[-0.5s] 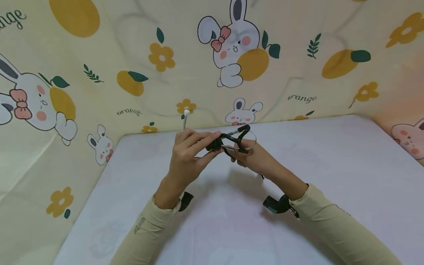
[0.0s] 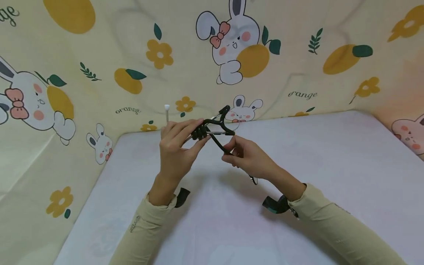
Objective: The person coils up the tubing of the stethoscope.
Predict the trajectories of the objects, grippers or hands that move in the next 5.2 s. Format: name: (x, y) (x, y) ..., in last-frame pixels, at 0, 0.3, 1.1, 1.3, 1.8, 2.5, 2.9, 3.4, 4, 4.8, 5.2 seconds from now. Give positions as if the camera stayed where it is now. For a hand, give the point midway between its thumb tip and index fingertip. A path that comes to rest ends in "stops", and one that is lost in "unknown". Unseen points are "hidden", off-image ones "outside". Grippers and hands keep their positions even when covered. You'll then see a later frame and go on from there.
black stethoscope: (202, 131) (196, 129) (193, 126) (196, 128) (192, 127) (195, 130) (197, 132) (202, 135) (218, 146) (237, 162) (231, 154)
left hand: (211, 129) (205, 126) (203, 125) (205, 126) (203, 126) (205, 129) (208, 133) (211, 136) (224, 145) (239, 161) (238, 153)
right hand: (227, 155) (226, 153) (221, 161) (220, 164) (219, 162) (223, 164) (225, 161) (226, 165) (237, 149) (243, 146) (238, 144)

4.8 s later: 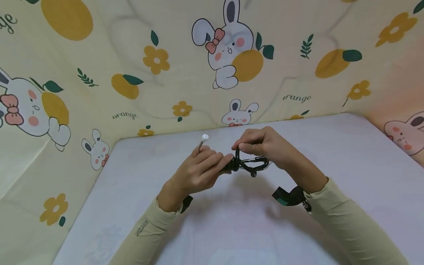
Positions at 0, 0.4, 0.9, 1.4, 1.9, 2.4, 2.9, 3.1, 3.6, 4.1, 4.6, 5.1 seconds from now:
black stethoscope: (233, 164) (228, 156) (212, 141) (195, 131) (204, 136) (216, 135) (215, 135) (213, 135) (215, 136) (223, 141) (215, 133) (219, 139)
left hand: (236, 163) (235, 155) (220, 140) (203, 129) (210, 133) (219, 135) (218, 134) (216, 134) (216, 136) (223, 143) (217, 134) (220, 141)
right hand: (239, 148) (234, 146) (233, 143) (229, 145) (229, 148) (236, 144) (239, 142) (237, 146) (238, 145) (244, 138) (243, 129) (242, 134)

